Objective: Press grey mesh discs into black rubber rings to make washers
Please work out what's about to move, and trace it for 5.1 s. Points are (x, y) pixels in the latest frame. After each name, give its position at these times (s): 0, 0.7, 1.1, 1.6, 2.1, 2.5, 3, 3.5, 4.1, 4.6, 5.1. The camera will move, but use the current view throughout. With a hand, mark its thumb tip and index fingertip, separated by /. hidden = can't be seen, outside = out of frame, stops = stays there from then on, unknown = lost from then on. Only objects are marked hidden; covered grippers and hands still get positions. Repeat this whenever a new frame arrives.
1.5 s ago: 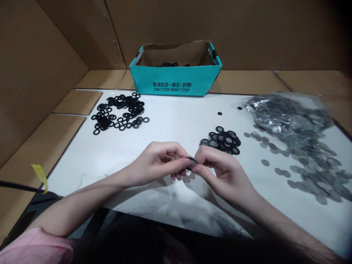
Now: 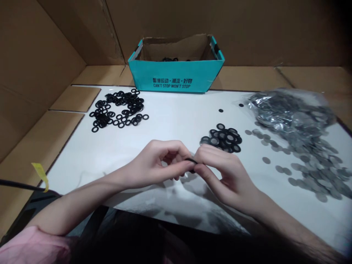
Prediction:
black rubber ring: (190, 163) (186, 171) (191, 163) (186, 166) (192, 167) (185, 166) (185, 167) (189, 162) (191, 161) (193, 157) (192, 161)
left hand: (196, 167)/(189, 170) (192, 177)/(183, 179) (197, 169)/(188, 169) (190, 173)/(182, 174) (195, 171)/(184, 174) (190, 174)/(180, 175) (188, 175)/(180, 173) (195, 167)/(187, 169) (194, 163)/(188, 164) (198, 171)/(193, 156) (197, 173)/(194, 160)
right hand: (196, 163)/(203, 179) (192, 171)/(200, 185) (197, 163)/(203, 178) (193, 168)/(199, 181) (197, 166)/(203, 182) (193, 167)/(198, 179) (193, 165)/(196, 176) (196, 162)/(197, 175) (197, 158)/(196, 171) (197, 153)/(201, 172) (190, 158)/(192, 171)

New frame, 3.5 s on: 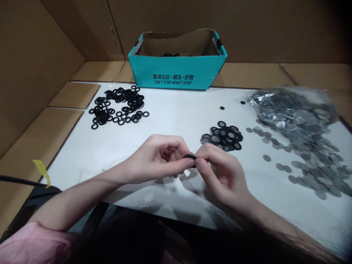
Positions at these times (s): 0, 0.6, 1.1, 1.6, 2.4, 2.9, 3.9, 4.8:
black rubber ring: (190, 159) (192, 158) (194, 154) (193, 158) (189, 163) (190, 158) (198, 171) (200, 166)
grey mesh disc: hidden hidden (194, 154) (194, 158) (188, 164) (190, 158) hidden (199, 165)
left hand: (197, 164)/(188, 166) (195, 160)/(189, 161) (199, 168)/(194, 153) (198, 170)/(195, 157) (193, 154)/(174, 169) (194, 147)/(185, 170) (188, 167)/(197, 175) (193, 166)/(195, 162)
right hand: (197, 159)/(198, 172) (198, 155)/(197, 168) (198, 150)/(202, 169) (191, 155)/(193, 168) (188, 161)/(193, 166) (188, 163)/(191, 156) (209, 165)/(199, 173) (210, 163)/(203, 167)

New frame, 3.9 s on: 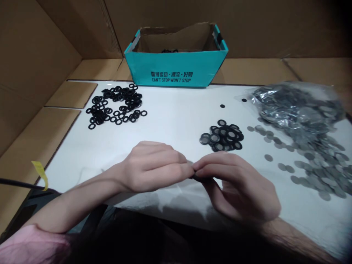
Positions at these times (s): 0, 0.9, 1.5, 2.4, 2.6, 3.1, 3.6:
black rubber ring: (195, 175) (197, 169) (195, 168) (189, 171) (190, 171) (191, 172) (193, 173)
grey mesh disc: hidden (196, 167) (193, 169) (189, 171) (190, 170) (191, 171) (193, 172)
left hand: (185, 170)/(194, 179) (190, 168)/(193, 165) (194, 174)/(200, 161) (199, 191)/(188, 167) (199, 188)/(188, 168) (196, 182)/(188, 170) (187, 174)/(187, 173)
right hand: (207, 167)/(196, 177) (208, 165)/(200, 171) (201, 167)/(204, 164) (196, 162)/(191, 177) (194, 163)/(195, 180) (198, 175)/(195, 173) (199, 175)/(195, 176)

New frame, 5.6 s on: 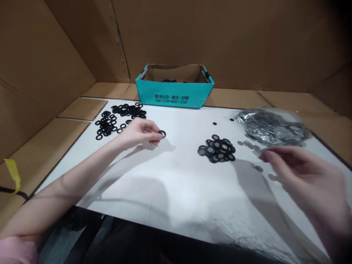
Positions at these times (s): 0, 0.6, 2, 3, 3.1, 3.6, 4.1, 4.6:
black rubber ring: (162, 134) (181, 153) (188, 158) (189, 158) (189, 158) (186, 159) (184, 162) (183, 163)
grey mesh disc: (261, 155) (183, 154) (188, 157) (189, 157) (190, 157) (187, 158) (185, 162) (184, 162)
left hand: (162, 137)/(158, 137) (181, 157)/(178, 158) (187, 155)/(181, 160) (186, 156)/(182, 159) (186, 157)/(182, 161) (186, 159)/(184, 163) (182, 162)/(178, 167) (181, 163)/(177, 167)
right hand: (251, 154)/(251, 153) (184, 153)/(184, 157) (189, 155)/(194, 166) (191, 157)/(194, 166) (193, 158)/(195, 167) (190, 159)/(193, 169) (188, 160)/(192, 170) (188, 161)/(192, 171)

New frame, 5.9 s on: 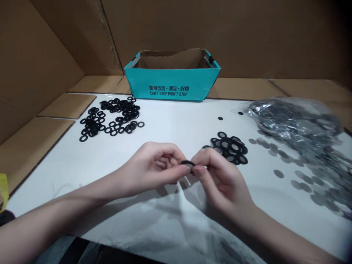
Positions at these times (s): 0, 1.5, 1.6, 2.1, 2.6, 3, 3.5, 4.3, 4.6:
black rubber ring: (188, 166) (185, 176) (183, 175) (187, 168) (186, 168) (188, 166) (188, 167) (192, 167) (193, 165)
grey mesh disc: (189, 168) (187, 178) hidden hidden hidden hidden (189, 168) (192, 167) (193, 165)
left hand: (190, 170)/(185, 174) (188, 180)/(180, 185) (185, 178)/(181, 183) (190, 171)/(187, 175) (192, 172)/(184, 176) (194, 168)/(186, 171) (193, 176)/(184, 171) (200, 180)/(191, 167) (195, 169)/(201, 161)
right hand: (194, 164)/(198, 178) (192, 173)/(198, 190) (190, 173)/(195, 189) (195, 164)/(199, 182) (194, 163)/(197, 181) (193, 161)/(198, 180) (193, 160)/(195, 180) (193, 155)/(199, 181) (193, 153)/(195, 176)

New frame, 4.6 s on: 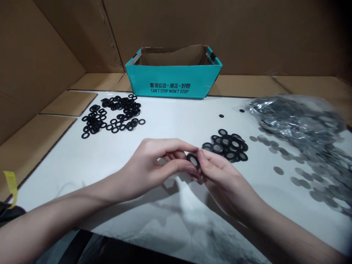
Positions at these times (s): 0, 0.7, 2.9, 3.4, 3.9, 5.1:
black rubber ring: (194, 161) (200, 153) hidden hidden hidden hidden
grey mesh disc: (194, 161) (200, 153) hidden hidden hidden hidden
black rubber ring: hidden hidden (113, 118) (120, 112) (159, 135) (190, 175)
grey mesh disc: hidden hidden hidden hidden (260, 157) (191, 166)
left hand: (195, 164)/(201, 157) (186, 162)/(179, 136) (114, 118)/(111, 117) (122, 115)/(117, 112) (159, 136)/(155, 137) (192, 170)/(186, 178)
right hand: (194, 149)/(196, 172) (201, 149)/(207, 164) unknown

